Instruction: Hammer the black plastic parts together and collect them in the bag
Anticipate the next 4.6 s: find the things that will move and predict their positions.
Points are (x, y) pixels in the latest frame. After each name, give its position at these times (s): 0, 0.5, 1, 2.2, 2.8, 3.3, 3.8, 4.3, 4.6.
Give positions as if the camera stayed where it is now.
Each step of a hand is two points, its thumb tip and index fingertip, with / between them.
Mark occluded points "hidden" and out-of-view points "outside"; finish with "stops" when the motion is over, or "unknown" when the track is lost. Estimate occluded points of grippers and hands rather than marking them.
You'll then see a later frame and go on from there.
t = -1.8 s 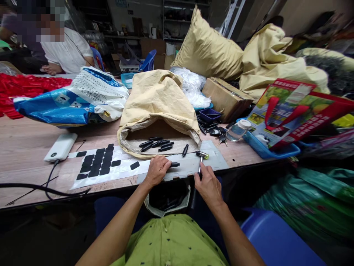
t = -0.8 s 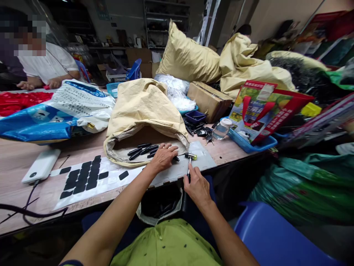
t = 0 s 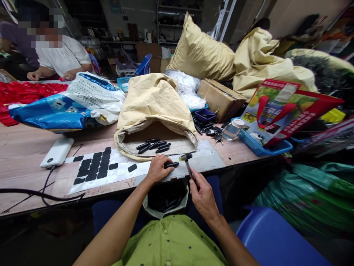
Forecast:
small hammer: (191, 176) (185, 176) (194, 169) (196, 171) (196, 171) (196, 171) (197, 170) (184, 176) (180, 177)
black plastic parts: (172, 165) (171, 164) (171, 162) (175, 176) hidden hidden hidden hidden hidden
left hand: (173, 167)/(172, 163) (173, 167)/(172, 164) (171, 164)/(171, 163) (174, 175)/(173, 175) (165, 150)/(162, 149) (172, 163)/(170, 161) (171, 166)/(170, 163) stops
right hand: (192, 180)/(189, 167) (187, 181)/(181, 168) (196, 173)/(192, 162) (196, 173)/(195, 163) (197, 173)/(195, 163) (197, 173)/(195, 163) (195, 173)/(195, 163) (186, 181)/(183, 170) (182, 183)/(178, 172)

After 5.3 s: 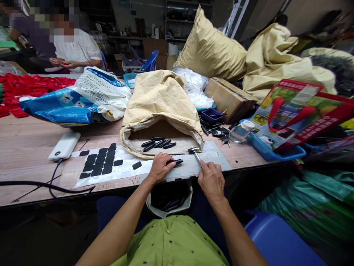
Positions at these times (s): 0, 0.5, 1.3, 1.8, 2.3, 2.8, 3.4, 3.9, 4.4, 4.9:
small hammer: (202, 166) (202, 165) (204, 164) (203, 164) (203, 165) (195, 171) (190, 170) (197, 163) (202, 160) (202, 160)
black plastic parts: hidden hidden hidden (172, 147) (173, 162) stops
left hand: (174, 162)/(174, 163) (174, 161)/(174, 164) (172, 150)/(170, 146) (175, 150)/(176, 148) (173, 166)/(173, 162) (173, 165)/(174, 162) (172, 165)/(173, 163) stops
right hand: (204, 169)/(200, 161) (200, 161)/(201, 163) (200, 161)/(201, 162) (200, 161)/(201, 162) (199, 162)/(201, 163) (194, 170)/(190, 161) (189, 170)/(183, 160) (196, 162)/(192, 156) (198, 157)/(197, 153) (197, 157)/(197, 154)

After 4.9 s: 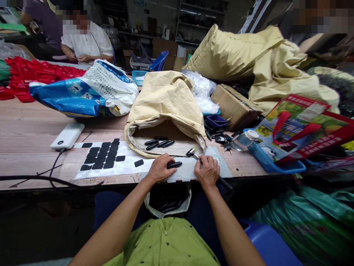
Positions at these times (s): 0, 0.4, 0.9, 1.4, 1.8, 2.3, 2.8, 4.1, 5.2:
small hammer: (204, 165) (203, 165) (204, 164) (204, 164) (203, 164) (203, 164) (193, 173) (201, 163) (201, 163)
black plastic parts: (175, 165) (178, 179) hidden hidden hidden hidden hidden hidden hidden
black plastic parts: hidden hidden hidden (170, 143) (174, 160) (174, 163) (173, 163) (174, 164) hidden
left hand: (175, 169)/(175, 163) (178, 182)/(177, 178) (173, 185)/(175, 182) (171, 146)/(170, 144) (176, 163)/(174, 160) (175, 166)/(173, 163) (175, 165)/(174, 162) (175, 167)/(174, 162) (161, 136)/(157, 136)
right hand: (200, 161)/(200, 158) (199, 161)/(200, 159) (199, 161)/(200, 158) (200, 161)/(200, 158) (200, 161)/(201, 158) (201, 162)/(199, 159) (192, 171)/(188, 163) (197, 160)/(197, 156) (197, 160)/(197, 156)

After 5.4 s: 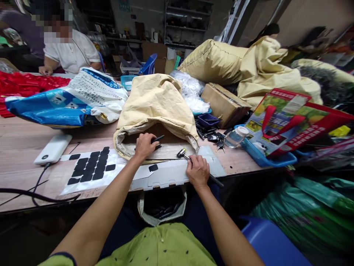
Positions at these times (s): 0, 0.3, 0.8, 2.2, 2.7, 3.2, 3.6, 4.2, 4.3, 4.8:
small hammer: (194, 164) (194, 164) (186, 170) (191, 163) (191, 163) (191, 163) (191, 164) (193, 163) (191, 164) (181, 171)
black plastic parts: (157, 138) (167, 164) (166, 163) (166, 164) (167, 165) hidden hidden hidden hidden hidden
black plastic parts: hidden hidden hidden hidden hidden hidden (157, 149) (166, 163) stops
left hand: (157, 143)/(155, 141) (167, 167)/(165, 163) (166, 167)/(165, 163) (165, 167)/(165, 163) (166, 167)/(166, 165) (166, 174)/(164, 170) (157, 152)/(156, 149) (167, 167)/(165, 163) stops
right hand: (190, 161)/(189, 157) (190, 161)/(189, 157) (183, 166)/(179, 160) (186, 160)/(185, 155) (186, 160)/(185, 155) (186, 160)/(185, 156) (186, 160)/(186, 156) (189, 158)/(186, 154) (188, 160)/(184, 155) (178, 167)/(174, 163)

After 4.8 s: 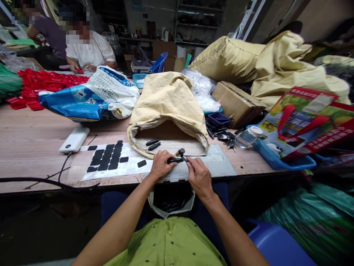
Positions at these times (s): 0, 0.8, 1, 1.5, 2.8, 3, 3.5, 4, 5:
small hammer: (191, 168) (200, 159) (200, 159) (201, 158) (202, 158) (197, 165) (190, 169) (201, 158) (201, 159)
black plastic parts: (175, 160) (175, 159) (175, 160) (182, 188) hidden hidden hidden hidden hidden
black plastic parts: (154, 146) (154, 146) (154, 146) (154, 146) (178, 159) (177, 159) (175, 159) (177, 160) (179, 171)
left hand: (176, 163)/(175, 159) (173, 164)/(174, 160) (174, 163)/(174, 160) (180, 190)/(181, 185) (177, 163)/(176, 159) (178, 163)/(176, 159) (177, 162)/(176, 160) (175, 163)/(175, 160) (178, 173)/(179, 170)
right hand: (189, 164)/(185, 159) (195, 155)/(194, 152) (195, 156)/(194, 151) (195, 155)/(195, 152) (198, 155)/(195, 150) (195, 160)/(190, 154) (188, 164)/(183, 159) (196, 154)/(193, 150) (195, 155)/(194, 152)

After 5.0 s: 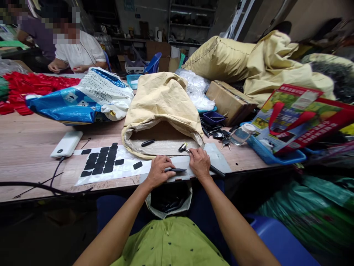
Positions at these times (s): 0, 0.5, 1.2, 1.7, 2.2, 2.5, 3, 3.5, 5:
small hammer: (197, 157) (197, 157) (197, 157) (193, 164) (188, 166) (187, 166) (198, 154) stops
black plastic parts: (148, 143) (148, 143) (173, 158) (172, 158) (172, 159) (171, 158) (172, 158) (173, 158) hidden
left hand: (175, 173)/(175, 170) (168, 165)/(168, 162) (172, 161)/(172, 157) (172, 161)/(172, 158) (172, 161)/(172, 158) (172, 162)/(171, 159) (171, 159)/(171, 158) (172, 160)/(172, 157) (170, 206)/(173, 203)
right hand: (191, 154)/(190, 150) (191, 154)/(190, 150) (191, 154)/(190, 150) (190, 159)/(186, 155) (185, 163)/(180, 158) (183, 161)/(179, 157) (192, 151)/(190, 148) stops

